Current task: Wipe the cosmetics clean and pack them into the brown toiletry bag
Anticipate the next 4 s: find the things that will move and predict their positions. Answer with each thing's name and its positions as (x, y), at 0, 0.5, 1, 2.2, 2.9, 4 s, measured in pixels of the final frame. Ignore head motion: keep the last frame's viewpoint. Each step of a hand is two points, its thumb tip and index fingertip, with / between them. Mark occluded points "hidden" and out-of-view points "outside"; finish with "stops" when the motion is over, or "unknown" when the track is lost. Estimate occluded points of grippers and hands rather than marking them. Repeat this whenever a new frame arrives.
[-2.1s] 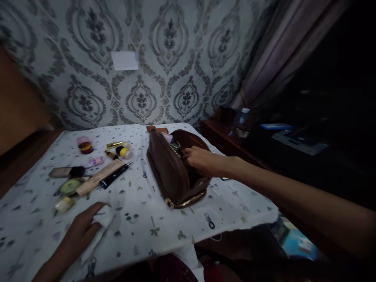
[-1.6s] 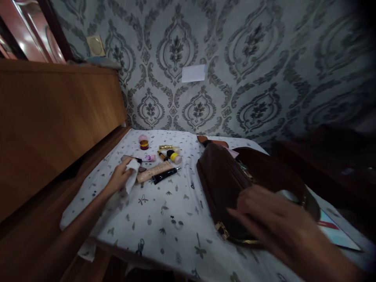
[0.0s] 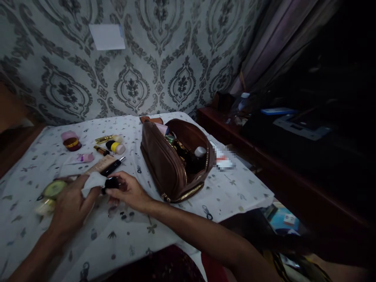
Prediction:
white wipe: (93, 183) (113, 193) (90, 189) (77, 202) (83, 206) (97, 192)
foundation bottle with black cap: (106, 184) (106, 187) (106, 189) (99, 193) (96, 197) (96, 204)
left hand: (95, 182)/(95, 182) (109, 193)/(118, 174) (90, 190)/(93, 184) (67, 211)/(84, 185) (78, 214)/(87, 194) (94, 189)/(103, 179)
right hand: (102, 194)/(105, 180) (104, 207)/(112, 187) (106, 191)/(112, 183) (104, 192)/(106, 176) (102, 196)/(107, 184) (101, 202)/(103, 186)

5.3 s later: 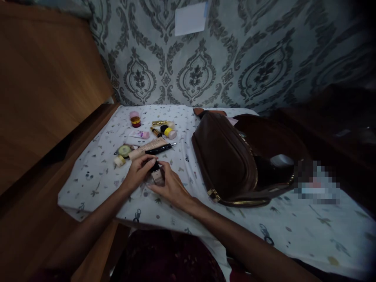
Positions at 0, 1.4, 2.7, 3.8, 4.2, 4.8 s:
white wipe: hidden hidden (137, 190) (176, 192) (162, 160) (159, 156)
foundation bottle with black cap: (156, 173) (159, 171) (160, 163) (166, 168) stops
left hand: (156, 159)/(158, 159) (153, 155)/(156, 153) (152, 155)/(152, 146) (173, 178)/(181, 176) (157, 150)/(159, 148) (159, 152)/(159, 151)
right hand: (149, 184)/(155, 162) (158, 177)/(156, 160) (157, 167)/(158, 163) unknown

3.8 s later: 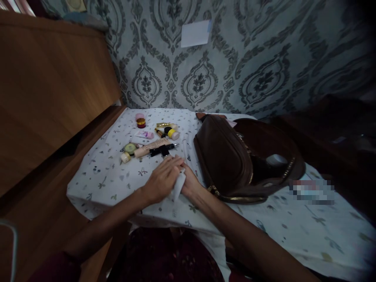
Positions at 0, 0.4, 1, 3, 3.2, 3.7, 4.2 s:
white wipe: (179, 185) (167, 156) (164, 152) (174, 174) stops
foundation bottle with black cap: (170, 164) (172, 166) (171, 163) (280, 171) (272, 175) hidden hidden
left hand: (176, 172)/(184, 171) (163, 147)/(164, 146) (164, 149)/(164, 148) (181, 169)/(171, 163) (180, 171)/(171, 163) (177, 167)/(170, 164) (181, 172)/(173, 164)

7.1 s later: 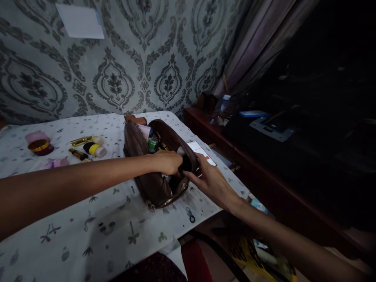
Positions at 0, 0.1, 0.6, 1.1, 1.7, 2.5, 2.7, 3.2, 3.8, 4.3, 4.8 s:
white wipe: hidden hidden (174, 174) (176, 172) hidden hidden hidden hidden hidden hidden (81, 211)
pink and white tube: (53, 164) (53, 164) (53, 164) (53, 164) (53, 164) (53, 164) (53, 164) (53, 164) (54, 165) (68, 180) (46, 203)
right hand: (185, 171)/(188, 158) (186, 171)/(189, 159) (178, 187)/(188, 164) (179, 189)/(189, 168) (180, 166)/(183, 137) (179, 158)/(186, 132) (176, 165)/(174, 143) (62, 197)/(75, 210) (67, 187)/(72, 190) (60, 191)/(74, 174) (68, 203)/(78, 192)

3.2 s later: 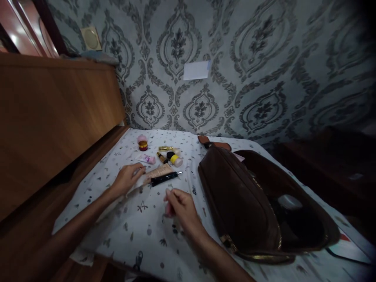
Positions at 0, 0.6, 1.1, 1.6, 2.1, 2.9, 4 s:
white wipe: hidden hidden hidden (170, 206) (150, 180) (156, 179) (157, 185)
pink and white tube: (146, 160) (147, 160) (161, 176) (153, 187) (164, 181) (162, 185) (172, 176)
left hand: (144, 168)/(144, 173) (146, 163)/(149, 157) (155, 178)/(159, 173) (171, 187)/(174, 189) (150, 170)/(152, 175) (158, 177)/(158, 173) (150, 187)/(161, 182)
right hand: (165, 188)/(166, 202) (162, 181)/(160, 184) (161, 182)/(165, 173) (166, 195)/(168, 189) (172, 191)/(173, 184) (166, 195)/(163, 184) (177, 182)/(177, 183)

